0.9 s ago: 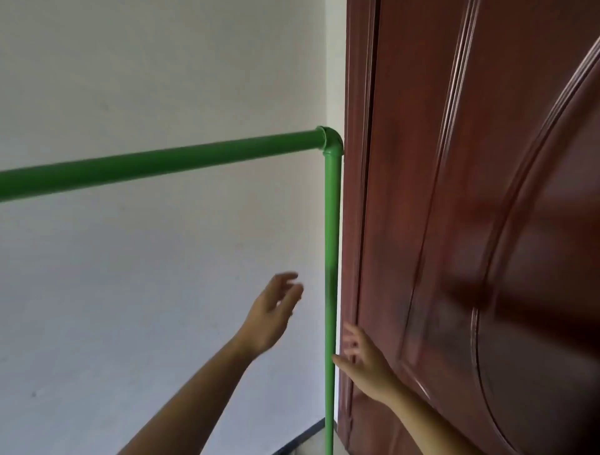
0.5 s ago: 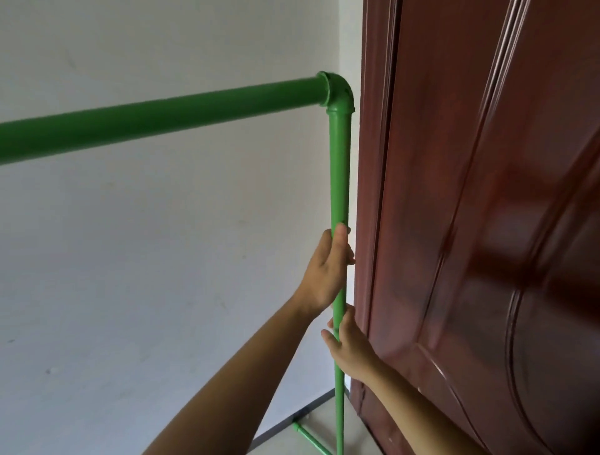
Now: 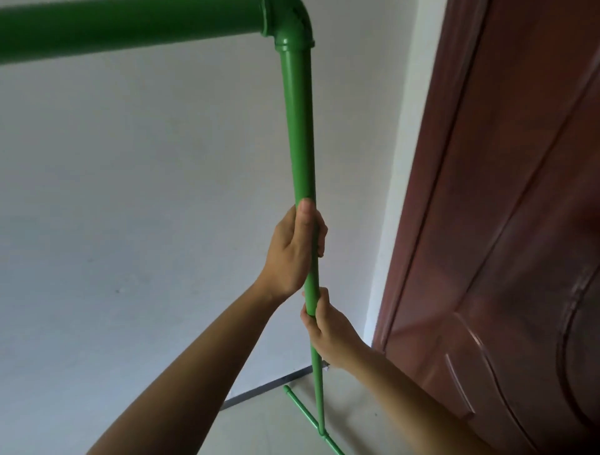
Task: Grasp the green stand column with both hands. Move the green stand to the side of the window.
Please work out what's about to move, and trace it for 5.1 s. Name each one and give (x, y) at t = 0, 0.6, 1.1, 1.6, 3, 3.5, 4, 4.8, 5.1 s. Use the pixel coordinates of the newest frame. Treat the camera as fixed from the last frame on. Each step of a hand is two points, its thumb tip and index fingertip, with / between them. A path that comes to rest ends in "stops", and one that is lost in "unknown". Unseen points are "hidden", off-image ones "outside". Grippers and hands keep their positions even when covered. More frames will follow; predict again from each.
green pipe stand: (304, 183) (176, 218) (172, 235) (167, 248) hidden outside hidden hidden hidden
left hand: (305, 199)/(319, 236) (184, 237)/(219, 269) (147, 242)/(171, 242) outside unknown
right hand: (303, 308)/(307, 296) (222, 344)/(226, 333) (212, 337)/(210, 333) (173, 326)/(199, 343) outside outside outside unknown

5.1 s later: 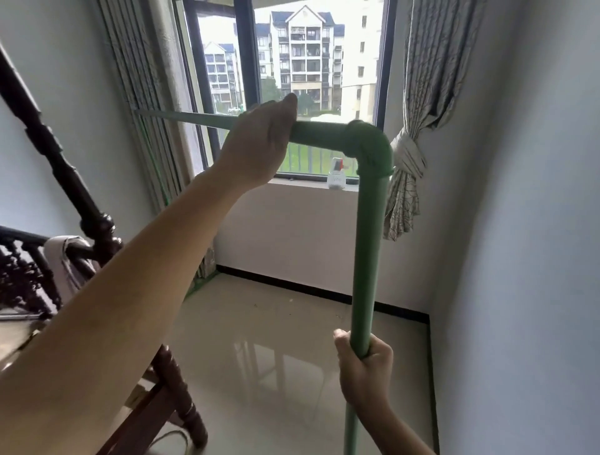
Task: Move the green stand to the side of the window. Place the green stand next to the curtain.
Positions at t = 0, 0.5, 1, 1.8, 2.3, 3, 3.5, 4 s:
green pipe stand: (366, 277) (368, 209) (360, 186) (333, 184) (329, 192) (356, 191) (370, 177) (389, 175)
left hand: (289, 94)/(276, 137) (316, 98)/(305, 120) (321, 109)/(320, 125) (304, 117)/(298, 111) (349, 188)/(350, 184) (366, 196)/(362, 202) (382, 178)/(377, 183) (388, 179)/(385, 180)
right hand: (337, 332)/(354, 362) (347, 253)/(358, 273) (347, 221)/(362, 228) (325, 208)/(336, 214) (339, 268)/(336, 269) (355, 248)/(358, 248) (369, 223)/(372, 223) (378, 217)/(380, 218)

